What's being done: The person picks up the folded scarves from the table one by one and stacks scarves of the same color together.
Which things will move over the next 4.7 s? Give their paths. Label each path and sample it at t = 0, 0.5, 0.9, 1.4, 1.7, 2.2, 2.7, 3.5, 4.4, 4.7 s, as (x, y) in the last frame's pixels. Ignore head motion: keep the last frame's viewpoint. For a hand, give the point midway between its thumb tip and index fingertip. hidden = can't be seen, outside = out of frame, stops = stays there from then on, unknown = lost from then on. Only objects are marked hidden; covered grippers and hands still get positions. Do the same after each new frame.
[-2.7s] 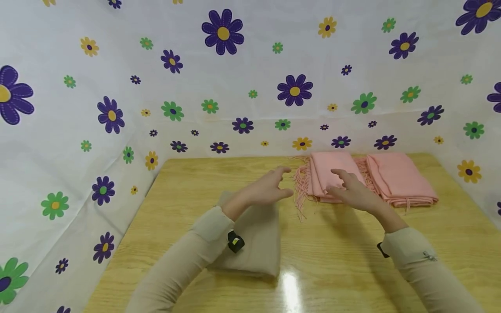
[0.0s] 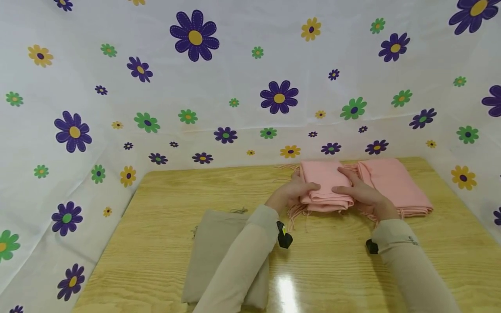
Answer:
folded pink fringed scarf: (325, 184) (326, 184) (326, 183) (326, 186) (326, 184) (326, 178) (324, 175) (319, 191) (315, 210) (315, 216)
left hand: (301, 179) (304, 178) (299, 172) (307, 174) (307, 172) (306, 166) (303, 164) (293, 178) (290, 197) (290, 202)
right hand: (323, 176) (324, 177) (323, 176) (322, 177) (322, 175) (321, 169) (319, 166) (324, 175) (317, 192) (317, 197)

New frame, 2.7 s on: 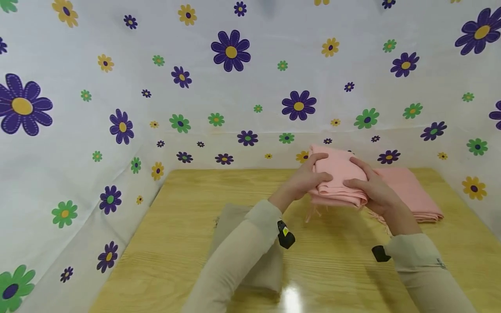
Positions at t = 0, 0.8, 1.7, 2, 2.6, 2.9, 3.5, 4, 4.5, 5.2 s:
folded pink fringed scarf: (338, 176) (334, 186) (330, 204) (330, 209) (332, 216) (334, 222) (336, 233) (334, 239) (333, 244) (333, 244)
left hand: (318, 165) (310, 175) (307, 192) (307, 197) (305, 201) (309, 203) (309, 216) (307, 224) (306, 228) (295, 224)
right hand: (334, 167) (338, 173) (332, 188) (331, 193) (334, 201) (337, 209) (334, 218) (331, 223) (329, 229) (329, 230)

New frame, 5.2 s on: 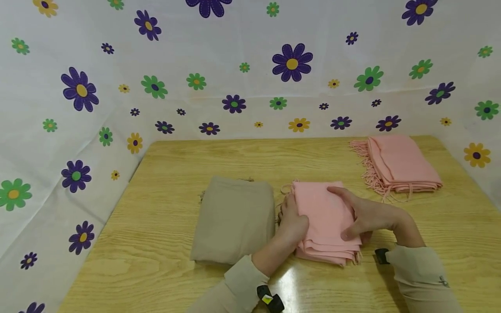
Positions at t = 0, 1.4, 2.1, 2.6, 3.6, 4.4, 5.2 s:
folded pink fringed scarf: (326, 220) (326, 221) (327, 222) (327, 221) (327, 224) (338, 230) (338, 230)
left hand: (286, 201) (289, 202) (293, 202) (290, 203) (292, 198) (320, 169) (343, 161)
right hand: (322, 206) (321, 206) (321, 206) (322, 206) (324, 206) (356, 172) (382, 159)

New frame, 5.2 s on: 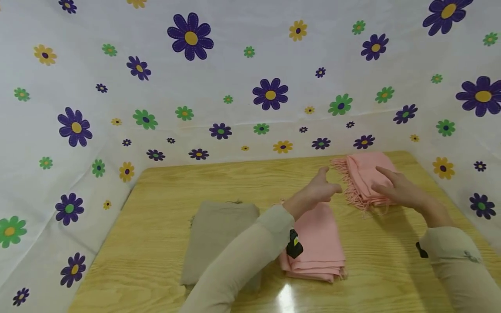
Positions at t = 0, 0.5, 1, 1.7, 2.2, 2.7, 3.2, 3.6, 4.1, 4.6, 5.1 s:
folded pink fringed scarf: (373, 178) (373, 178) (374, 177) (375, 178) (376, 182) (380, 189) (379, 190) (379, 188) (364, 177) (346, 166) (331, 187)
left hand: (322, 177) (333, 172) (337, 175) (347, 175) (346, 174) (353, 176) (351, 177) (351, 173) (342, 166) (325, 157) (311, 178)
right hand: (357, 175) (369, 173) (370, 172) (373, 170) (377, 172) (374, 177) (372, 179) (370, 176) (358, 165) (342, 155) (328, 175)

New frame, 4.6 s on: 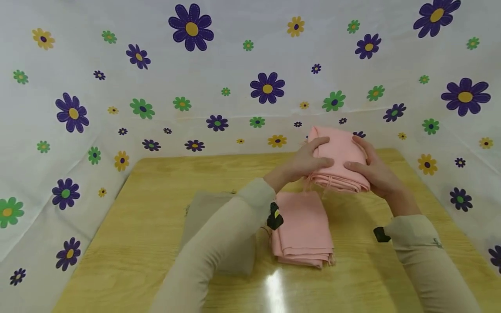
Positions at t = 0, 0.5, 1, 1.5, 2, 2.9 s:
folded pink fringed scarf: (338, 159) (324, 177) (310, 213) (303, 221) (302, 222) (298, 220)
left hand: (319, 150) (304, 170) (291, 207) (282, 216) (280, 218) (275, 216)
right hand: (335, 149) (321, 167) (306, 200) (298, 209) (295, 211) (290, 210)

